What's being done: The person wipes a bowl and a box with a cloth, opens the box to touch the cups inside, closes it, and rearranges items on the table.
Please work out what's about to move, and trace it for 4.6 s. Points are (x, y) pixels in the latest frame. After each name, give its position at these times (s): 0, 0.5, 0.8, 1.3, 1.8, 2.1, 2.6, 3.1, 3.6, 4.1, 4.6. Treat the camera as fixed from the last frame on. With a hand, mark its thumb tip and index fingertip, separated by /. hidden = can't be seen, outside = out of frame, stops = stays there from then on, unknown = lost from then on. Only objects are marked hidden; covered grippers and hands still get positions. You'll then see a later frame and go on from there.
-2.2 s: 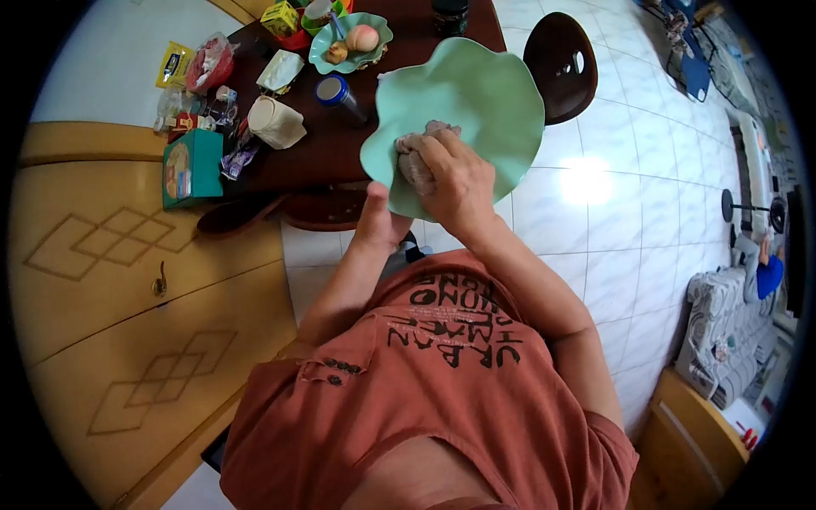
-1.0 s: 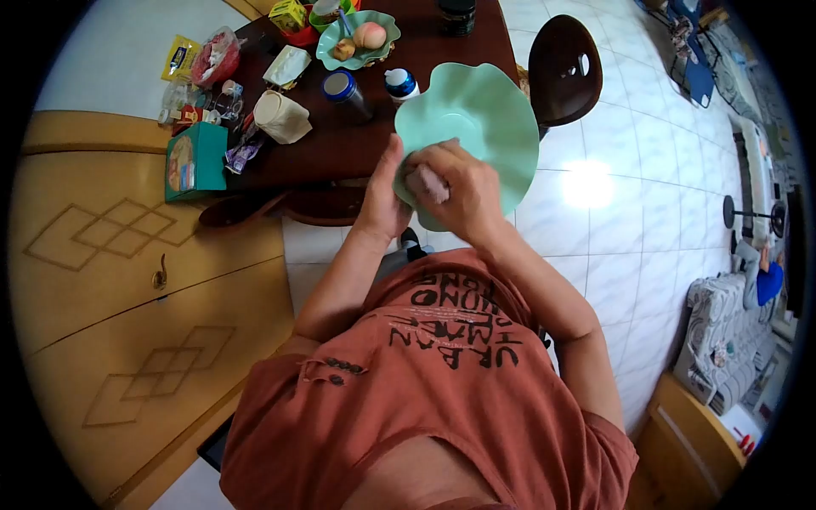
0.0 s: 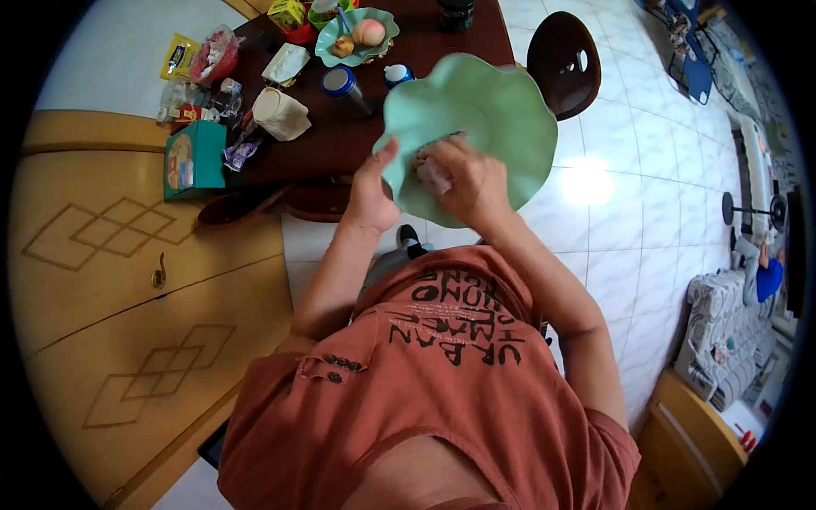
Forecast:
empty green scalloped bowl: (465, 138) (465, 141) (461, 147) (457, 143) (463, 153) (457, 142) (460, 144) (449, 136) (454, 133) (449, 122) (458, 128)
grayish-brown cloth: (433, 168) (425, 173) (429, 172) (433, 174) (422, 175) (412, 197) (422, 171) (403, 207) (425, 168) (411, 199) (423, 167)
left hand: (388, 137)/(417, 130) (376, 134)/(418, 124) (377, 133)/(420, 127) (376, 131)/(418, 127) (379, 145)/(429, 140) (372, 140)/(420, 135) (368, 136)/(419, 130) (363, 133)/(417, 132) (356, 124)/(412, 115) (354, 118)/(410, 112) (368, 109)/(425, 105)
right hand: (430, 172)/(428, 160) (423, 176)/(419, 166) (427, 180)/(423, 171) (433, 178)/(433, 173) (417, 185)/(411, 168) (404, 200)/(397, 188) (411, 174)/(411, 164) (398, 204)/(389, 192) (422, 174)/(421, 165) (407, 194)/(403, 184) (424, 167)/(419, 157)

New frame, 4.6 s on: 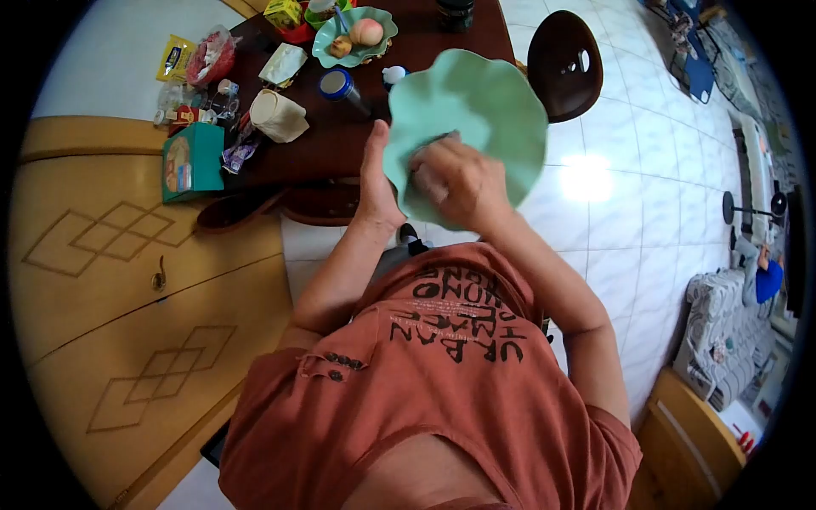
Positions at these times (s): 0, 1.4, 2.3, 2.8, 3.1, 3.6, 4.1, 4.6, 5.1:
empty green scalloped bowl: (464, 138) (472, 140) (470, 140) (462, 129) (467, 130) (484, 128) (478, 141) (484, 154) (483, 155)
grayish-brown cloth: (428, 176) (414, 202) (432, 182) (420, 222) (430, 214) (455, 155) (439, 167) (421, 213) (451, 163)
left hand: (372, 119)/(430, 112) (392, 141)/(434, 130) (379, 140)/(419, 128) (371, 129)/(422, 118) (384, 132)/(433, 120) (435, 180)/(444, 126) (385, 124)/(438, 115) (390, 139)/(440, 137) (398, 137)/(446, 130)
right hand: (429, 176)/(424, 166) (402, 197)/(398, 184) (433, 179)/(428, 171) (415, 219)/(410, 209) (424, 206)/(420, 194) (448, 155)/(449, 145) (437, 173)/(433, 164) (414, 211)/(409, 201) (448, 173)/(445, 154)

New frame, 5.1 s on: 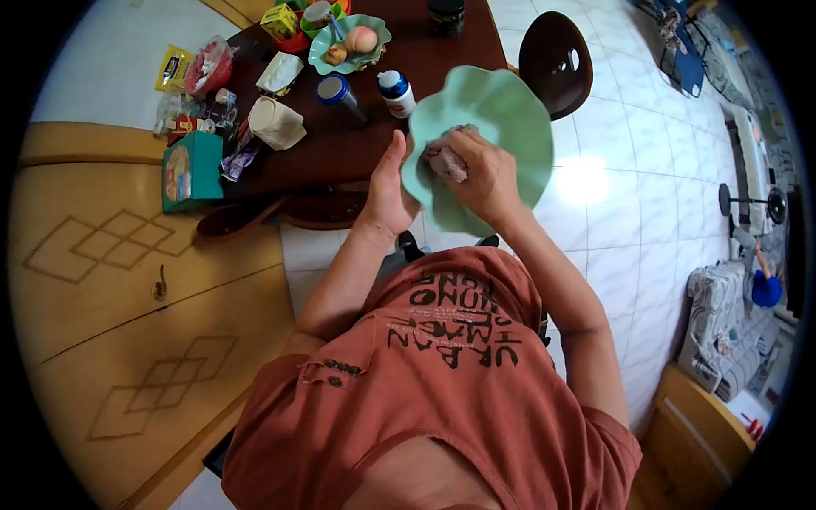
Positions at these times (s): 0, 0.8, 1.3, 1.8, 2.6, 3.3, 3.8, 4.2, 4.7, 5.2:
empty green scalloped bowl: (477, 148) (474, 143) (464, 140) (467, 155) (467, 158) (474, 136) (480, 126) (479, 130) (465, 117) (468, 127)
grayish-brown cloth: (446, 157) (420, 191) (415, 187) (429, 179) (429, 196) (445, 158) (450, 149) (444, 146) (430, 159) (419, 186)
left hand: (394, 133)/(440, 127) (359, 135)/(434, 129) (366, 130)/(421, 124) (376, 136)/(419, 126) (387, 129)/(436, 127) (405, 130)/(440, 123) (388, 129)/(443, 119) (374, 120)/(450, 121) (366, 119)/(428, 111) (377, 118)/(431, 118)
right hand: (443, 167)/(440, 149) (414, 189)/(409, 170) (415, 188)/(411, 177) (427, 187)/(424, 173) (421, 203)/(419, 188) (437, 168)/(433, 146) (445, 155)/(443, 136) (441, 154)/(437, 132) (424, 163)/(422, 150) (411, 188)/(406, 171)

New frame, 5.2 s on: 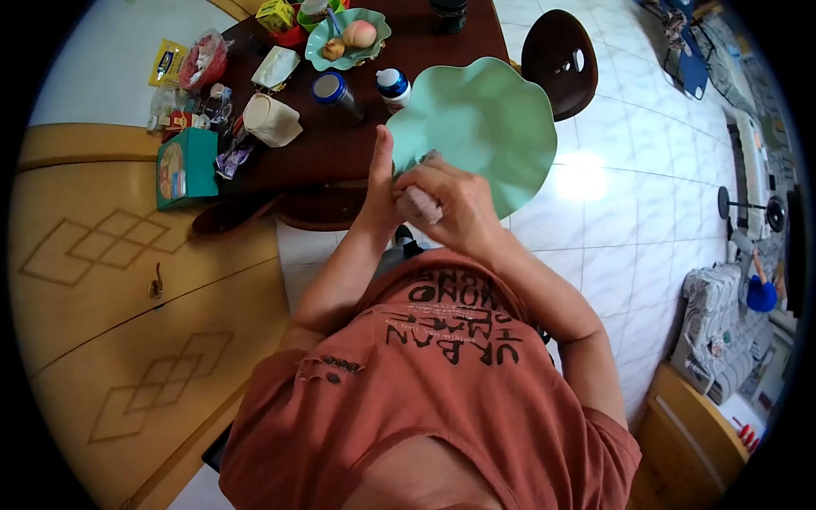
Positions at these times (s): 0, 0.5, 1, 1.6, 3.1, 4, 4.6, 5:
empty green scalloped bowl: (471, 138) (478, 138) (464, 133) (473, 143) (477, 154) (481, 135) (474, 138) (472, 139)
grayish-brown cloth: (418, 200) (449, 156) (431, 162) (434, 160) (435, 156) (449, 153) (433, 189) (431, 225)
left hand: (376, 128)/(432, 125) (401, 125)/(445, 117) (371, 131)/(420, 121) (373, 128)/(428, 117) (379, 133)/(435, 123) (435, 170)/(445, 131) (386, 140)/(436, 126) (398, 139)/(433, 130)
right hand: (410, 202)/(405, 184) (443, 159)/(444, 145) (428, 172)/(429, 159) (432, 166)/(431, 155) (433, 166)/(431, 149) (441, 166)/(443, 147) (432, 201)/(426, 180) (426, 232)/(421, 223)

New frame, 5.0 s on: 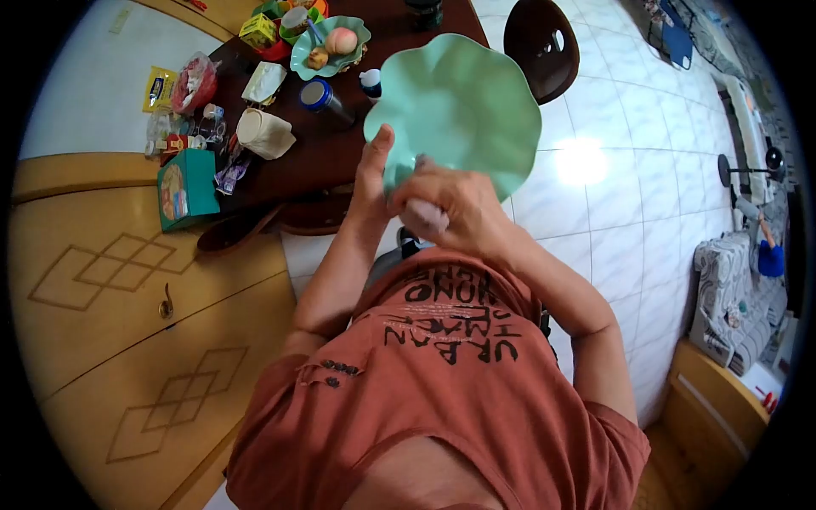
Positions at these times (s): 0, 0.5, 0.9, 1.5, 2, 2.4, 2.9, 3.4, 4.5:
empty green scalloped bowl: (451, 121) (436, 120) (443, 128) (450, 159) (365, 180) (321, 186) (317, 156) (341, 145) (385, 102)
grayish-brown cloth: (423, 212) (476, 178) (456, 165) (444, 136) (414, 167) (449, 61) (437, 63) stops
left hand: (377, 128)/(413, 118) (359, 103)/(402, 92) (379, 128)/(418, 114) (393, 150)/(418, 133) (316, 176)/(343, 166) (275, 199)/(293, 185) (265, 192)/(285, 169) (281, 173)/(302, 156) (329, 109)/(353, 102)
right hand: (413, 214)/(408, 206) (476, 179)/(470, 157) (456, 164)/(452, 153) (441, 141)/(444, 132) (400, 170)/(391, 154) (435, 68)/(433, 44) (430, 132)/(416, 96) (420, 74)/(404, 51) (413, 101)/(369, 88)

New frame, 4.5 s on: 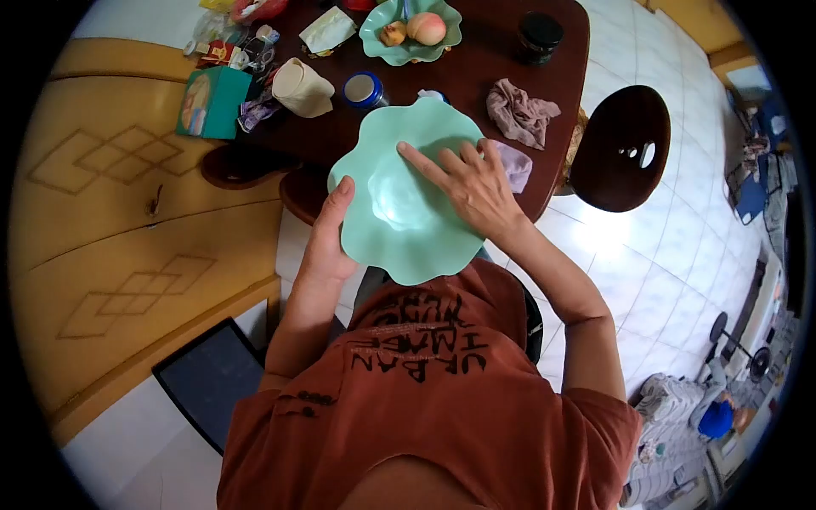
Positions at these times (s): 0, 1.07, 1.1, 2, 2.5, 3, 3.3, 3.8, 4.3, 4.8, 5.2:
empty green scalloped bowl: (412, 190) (425, 217) (422, 220) (349, 190) (321, 147) stops
lilac cloth: (514, 166) (514, 166) (514, 166) (500, 172) (500, 173) (483, 181) (349, 209) (283, 202) (275, 190) (267, 181) (275, 177)
small blue box: (195, 121) (195, 121) (195, 121) (195, 121) (195, 121) (195, 121) (195, 121) (195, 121) (195, 121) (199, 117) (243, 140)
left hand: (342, 177)/(381, 160) (350, 195)/(382, 181) (347, 196)/(379, 182) (312, 198)/(324, 182) (315, 175)/(313, 172) (326, 188)/(338, 186) (266, 211)/(296, 206) (234, 212)/(246, 199) (185, 147)/(180, 136) (203, 121)/(192, 108) (240, 150)/(239, 129)
right hand: (452, 178)/(411, 143) (480, 99)/(472, 88) (496, 82)/(485, 77) (504, 181)/(507, 159) (500, 182)/(502, 162) (467, 194)/(471, 169) (296, 233)/(294, 202) (240, 231)/(230, 208) (235, 201)/(239, 186) (224, 186)/(232, 170) (225, 181)/(230, 166)

